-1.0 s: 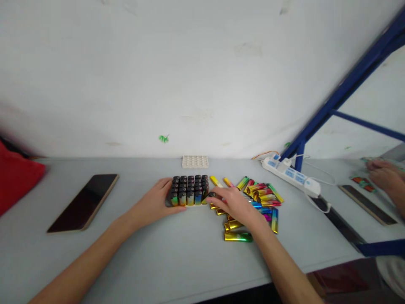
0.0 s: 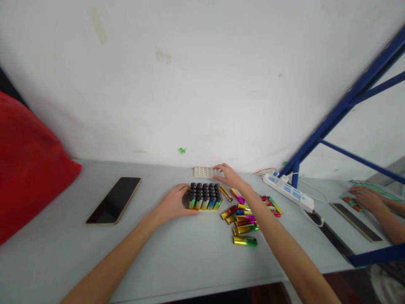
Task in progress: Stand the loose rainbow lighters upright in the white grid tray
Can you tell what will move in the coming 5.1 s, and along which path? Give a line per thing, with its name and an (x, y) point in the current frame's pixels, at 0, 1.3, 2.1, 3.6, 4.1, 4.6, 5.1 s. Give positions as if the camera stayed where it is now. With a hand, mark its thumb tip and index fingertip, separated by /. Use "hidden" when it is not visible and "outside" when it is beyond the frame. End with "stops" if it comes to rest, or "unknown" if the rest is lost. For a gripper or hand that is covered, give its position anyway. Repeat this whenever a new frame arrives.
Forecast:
tray filled with rainbow lighters: (205, 197) (212, 171) (218, 172) stops
white grid tray: (206, 171) (245, 182) (206, 197) (219, 200) (218, 202) (215, 201) (214, 203)
green and gold lighter: (217, 203) (221, 174) (227, 176) stops
silver and gold lighter: hidden hidden hidden (234, 175) (235, 185) (223, 191) (209, 188)
left hand: (198, 214)/(194, 194) (209, 181)/(200, 175) (204, 196)/(201, 190) (212, 212)/(207, 195) stops
right hand: (215, 177)/(213, 173) (250, 192)/(248, 188) (216, 199)/(214, 199) (230, 174)/(229, 186) (229, 183)/(232, 195) (218, 186)/(221, 194) (203, 191)/(207, 193)

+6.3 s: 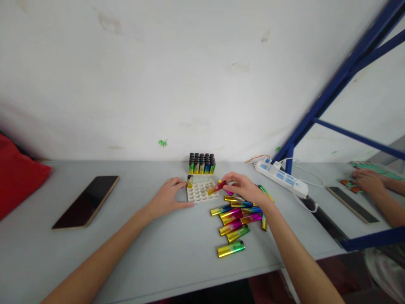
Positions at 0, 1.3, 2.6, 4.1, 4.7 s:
red and gold lighter: (216, 187) (218, 176) (191, 186) stops
green and gold lighter: (231, 248) (231, 248) (231, 248) hidden (243, 207)
left hand: (194, 205)/(189, 189) (194, 206)/(189, 189) (195, 204)/(190, 188) (195, 202)/(188, 188) (184, 205)/(180, 189)
right hand: (223, 187)/(221, 183) (211, 175)/(215, 186) (220, 195)/(219, 195) (239, 229)/(237, 223) (246, 194)/(243, 192)

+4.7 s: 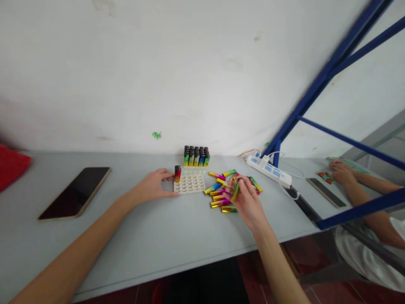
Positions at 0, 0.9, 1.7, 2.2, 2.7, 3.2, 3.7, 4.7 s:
white grid tray: (189, 183) (199, 189) (192, 190) (193, 189) (200, 186) (199, 185) (199, 185) (196, 188)
green and gold lighter: (235, 192) (211, 168) (194, 178) (191, 176) stops
pink and gold lighter: hidden hidden hidden hidden (221, 194) (221, 194) (216, 193) (208, 172)
left hand: (179, 194)/(175, 180) (192, 201)/(186, 188) stops
right hand: (238, 180)/(235, 180) (204, 167)/(208, 178) (188, 182)/(193, 186) (185, 185)/(189, 182) (225, 179)/(224, 180) (227, 198)/(223, 194) (223, 195)/(218, 193) (200, 170)/(206, 181)

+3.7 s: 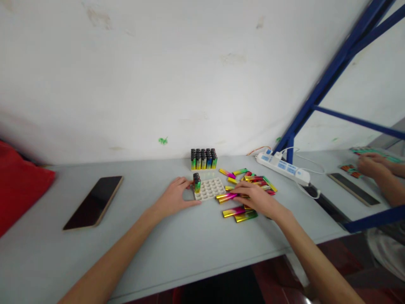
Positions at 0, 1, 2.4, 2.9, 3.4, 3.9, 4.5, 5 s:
pink and gold lighter: (227, 197) (217, 178) (199, 190) (193, 187) stops
magenta and gold lighter: (232, 202) (232, 202) (232, 202) (232, 202) (229, 189) (217, 168) (215, 178) (203, 186)
left hand: (203, 203)/(194, 191) (202, 204)/(194, 191) (202, 202)/(194, 191) (203, 202)/(195, 190) (191, 200)/(188, 190) (194, 199)/(189, 189) (198, 198)/(190, 189) (198, 198)/(190, 189)
right hand: (234, 198)/(229, 196) (208, 174)/(215, 185) (197, 195)/(201, 191) (238, 198)/(235, 195) (229, 186)/(229, 183) (208, 164)/(212, 173) (206, 175)/(213, 185) (198, 184)/(204, 192)

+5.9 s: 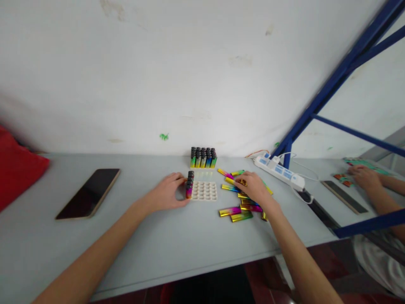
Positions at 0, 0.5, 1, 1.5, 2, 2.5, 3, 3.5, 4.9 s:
silver and gold lighter: (234, 182) (217, 164) (209, 170) (210, 170) (216, 170) (208, 175) (201, 176) stops
blue and gold lighter: (230, 188) (230, 188) (230, 188) (230, 188) (230, 188) (230, 188) (230, 188) (230, 188) (221, 170)
right hand: (235, 182)/(234, 182) (218, 161)/(217, 164) (203, 171)/(209, 182) (202, 173)/(209, 183) (208, 174)/(215, 183) (203, 175)/(208, 184) (197, 180)/(199, 183) (197, 181)/(199, 179) (220, 164)/(218, 172)

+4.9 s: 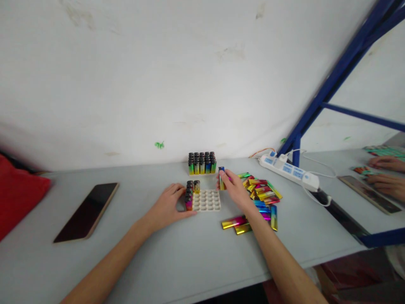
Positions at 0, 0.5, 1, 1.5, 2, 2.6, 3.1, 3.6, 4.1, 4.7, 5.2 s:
blue and gold lighter: (221, 177) (225, 179) (216, 182) (204, 187) (197, 189) stops
magenta and gold lighter: (228, 179) (228, 179) (228, 179) (228, 179) (228, 179) (228, 174) (226, 177) (228, 180) (214, 185) (200, 194) (197, 194)
right hand: (219, 170)/(219, 179) (215, 174)/(223, 188) (209, 180)/(209, 185) (203, 186)/(206, 191) (198, 191)/(203, 192) (226, 177)/(228, 175) (228, 167)/(225, 172) (220, 175)/(226, 187) (209, 181)/(212, 191) (196, 199)/(197, 197) (204, 187)/(211, 191)

